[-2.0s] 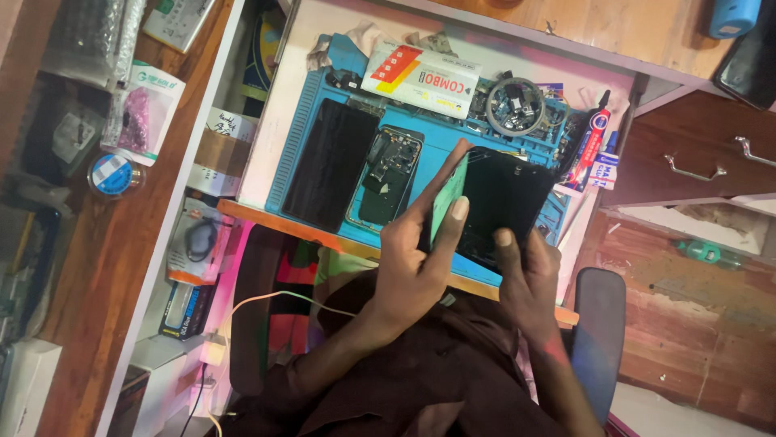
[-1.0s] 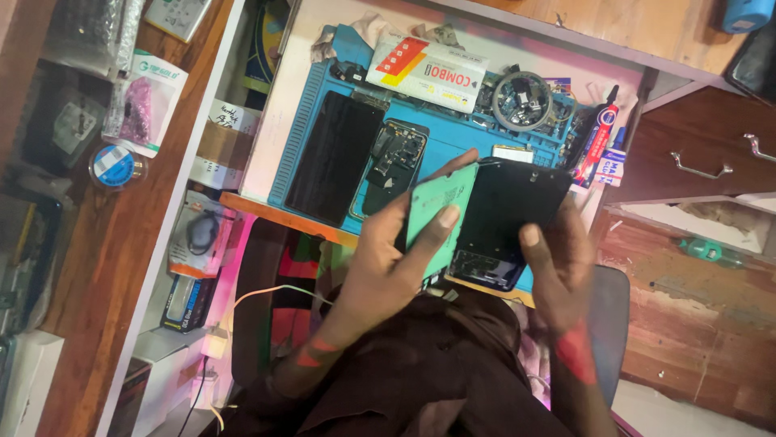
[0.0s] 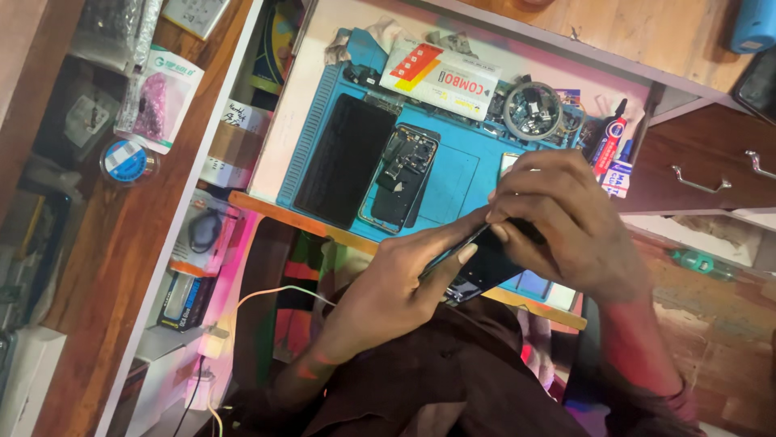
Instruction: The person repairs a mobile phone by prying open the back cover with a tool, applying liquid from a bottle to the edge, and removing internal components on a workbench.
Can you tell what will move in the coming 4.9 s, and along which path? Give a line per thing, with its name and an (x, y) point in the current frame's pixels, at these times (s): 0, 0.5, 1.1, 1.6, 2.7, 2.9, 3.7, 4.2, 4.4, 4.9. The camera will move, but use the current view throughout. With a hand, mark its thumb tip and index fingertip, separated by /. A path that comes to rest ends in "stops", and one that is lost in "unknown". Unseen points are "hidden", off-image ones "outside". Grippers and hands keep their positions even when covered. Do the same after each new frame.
phone screen with green backing: (453, 249) (450, 246) (444, 246) (441, 252) (416, 222) (415, 222) (414, 223) (408, 223) stops
black phone body frame: (487, 265) (476, 273) (480, 276) (480, 275) (433, 212) (433, 213) (432, 214) (425, 213) stops
left hand: (469, 256)/(484, 208) (462, 250)/(479, 211) (460, 254)/(470, 223) (460, 257)/(465, 242) (462, 233)/(467, 210) (462, 234)/(464, 217) (460, 238)/(468, 212) (449, 234)/(463, 205) stops
right hand: (487, 221)/(502, 204) (481, 211)/(495, 204) (483, 216)/(489, 206) (475, 226)/(478, 210) (502, 252)/(490, 245) (497, 254)/(488, 248) (493, 260)/(491, 252) (487, 248)/(481, 245) (485, 250)/(477, 244) (481, 257)/(477, 246)

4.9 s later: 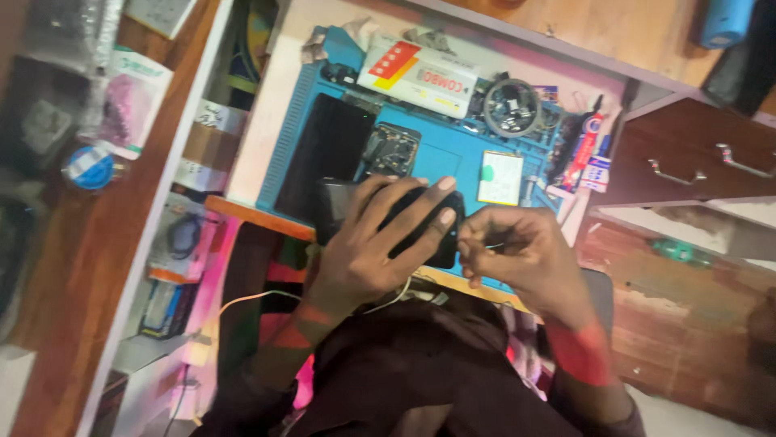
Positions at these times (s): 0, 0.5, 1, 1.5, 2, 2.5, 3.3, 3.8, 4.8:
phone screen with green backing: (388, 222) (390, 221) (396, 219) (392, 220) (398, 232) (396, 232) (405, 219) (425, 200) (432, 232)
black phone body frame: (406, 212) (403, 213) (412, 208) (410, 211) (413, 225) (415, 226) (435, 207) (481, 209) (496, 249)
left hand: (432, 238)/(445, 209) (433, 238)/(447, 203) (422, 232)/(444, 197) (433, 232)/(446, 201) (435, 243)/(452, 216) (440, 242)/(450, 213) (421, 226)/(435, 185) (441, 211)/(426, 174) (465, 211)/(462, 204)
right hand: (466, 257)/(463, 246) (466, 253)/(463, 246) (470, 244)/(463, 238) (468, 249)/(458, 245) (470, 253)/(459, 247) (466, 259)/(460, 257) (475, 224)/(465, 217) (484, 200)/(480, 181) (485, 215)/(493, 201)

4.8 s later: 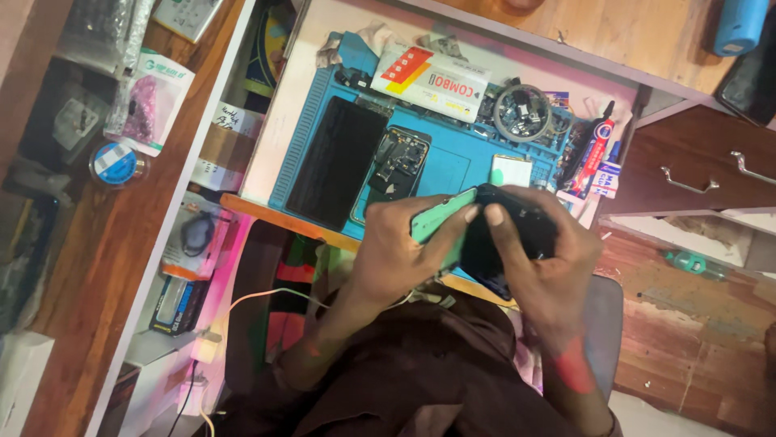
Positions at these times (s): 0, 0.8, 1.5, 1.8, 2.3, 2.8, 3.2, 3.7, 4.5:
phone screen with green backing: (441, 228) (437, 247) (321, 231) (372, 244) (426, 263) (449, 234) (483, 245) (556, 213) (568, 227)
black phone body frame: (507, 240) (506, 250) (627, 231) (541, 216) (464, 193) (477, 224) stops
left hand: (474, 208)/(472, 201) (470, 221)/(469, 206) (329, 195)/(329, 183) (362, 197)/(376, 188) (428, 232)/(410, 185) (465, 207)/(457, 194) (437, 192)/(441, 169) (442, 195)/(440, 170) (449, 198)/(445, 177)
right hand: (494, 214)/(502, 200) (506, 214)/(506, 205) (675, 194)/(668, 194) (574, 169)/(572, 166) (459, 178)/(498, 145) (490, 223)/(471, 205) (502, 260)/(495, 230) (573, 233)/(599, 213) (586, 249)/(604, 238)

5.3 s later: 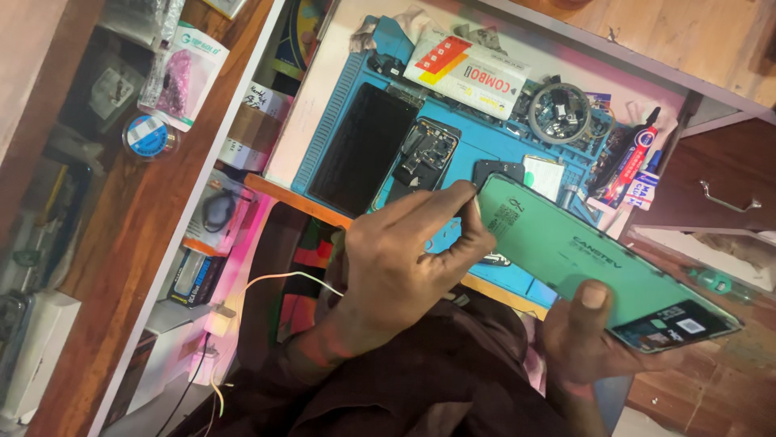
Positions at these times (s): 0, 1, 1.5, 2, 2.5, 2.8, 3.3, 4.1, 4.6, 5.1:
phone screen with green backing: (594, 263) (599, 257) (581, 263) (607, 244) (598, 244) (593, 251) (597, 243) (592, 232) (600, 219) (604, 235)
left hand: (482, 212)/(470, 190) (479, 217)/(478, 190) (484, 209)/(476, 180) (488, 200)/(492, 175) (484, 213)/(482, 188) (482, 209)/(477, 174) (486, 209)/(479, 180) (493, 190)/(488, 172) (498, 181)/(493, 166) (504, 179)/(500, 163)
right hand: (606, 284)/(680, 275) (599, 276)/(637, 267) (578, 285)/(594, 276) (615, 261)/(610, 251) (604, 258)/(629, 241) (599, 272)/(624, 254) (606, 259)/(603, 252) (615, 249)/(615, 235) (607, 235)/(590, 232) (609, 257)/(627, 240)

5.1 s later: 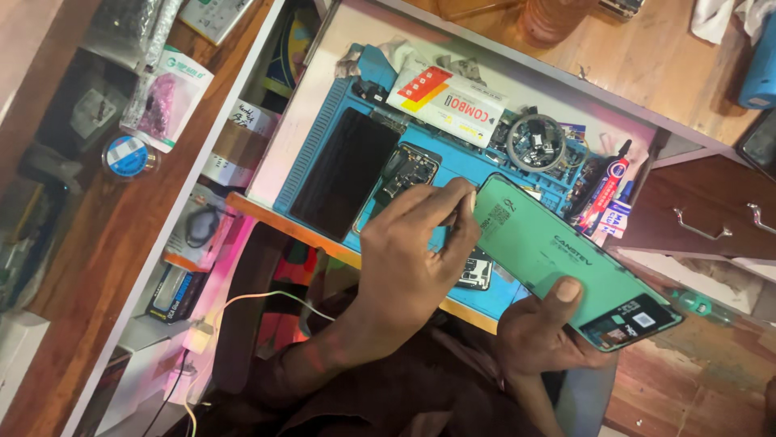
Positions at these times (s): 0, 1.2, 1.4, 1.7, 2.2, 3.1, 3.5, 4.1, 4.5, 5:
phone screen with green backing: (567, 262) (562, 290) (562, 289) (561, 257) (450, 254) (463, 310) (469, 325) (460, 331) stops
small razor blade: hidden hidden hidden hidden hidden hidden (558, 251) (500, 270) (503, 277) (490, 269)
left hand: (473, 207)/(470, 192) (470, 227)/(468, 205) (472, 230)/(466, 205) (474, 216)/(474, 189) (485, 249)/(490, 200) (412, 201)/(501, 219) (430, 205)/(522, 242) (456, 292)/(468, 226) (453, 299)/(465, 256) (457, 293)/(465, 252)
right hand: (574, 283)/(593, 266) (566, 317)/(606, 305) (570, 316)/(598, 300) (590, 285)/(589, 258) (483, 237)/(473, 227) (505, 304)/(510, 269) (567, 257)/(585, 241) (510, 274)/(519, 268) (520, 275)/(528, 264) (487, 294)/(495, 271)

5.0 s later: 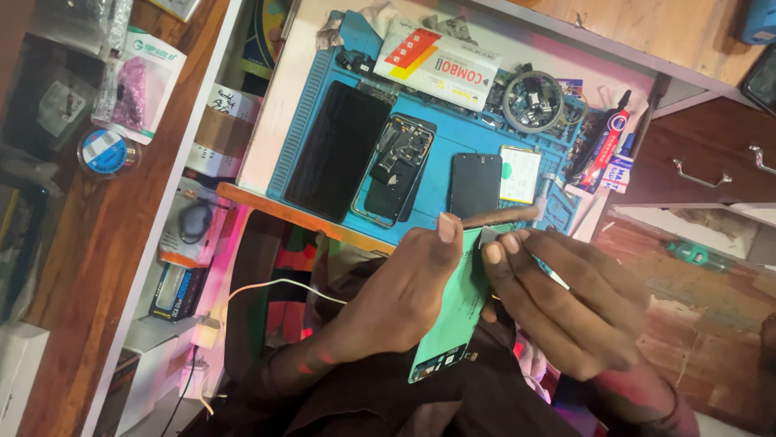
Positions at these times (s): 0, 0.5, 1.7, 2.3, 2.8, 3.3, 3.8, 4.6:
phone screen with green backing: (456, 303) (456, 301) (470, 272) (452, 245) (443, 236) (420, 214) (416, 209) (421, 216)
small razor blade: (489, 238) (486, 236) hidden (550, 251) (549, 247) hidden hidden hidden
left hand: (455, 266)/(461, 222) (452, 267)/(460, 219) (509, 286)/(542, 224) (521, 263)/(553, 188) (471, 263)/(542, 191) (467, 215)/(529, 171) (472, 222)/(515, 173) (488, 231)/(520, 196)
right hand: (487, 264)/(494, 240) (495, 257)/(498, 240) (569, 256)/(587, 245) (565, 250)/(560, 244) (567, 253)/(580, 236) (520, 250)/(521, 240) (514, 246)/(512, 228) (510, 263)/(505, 243)

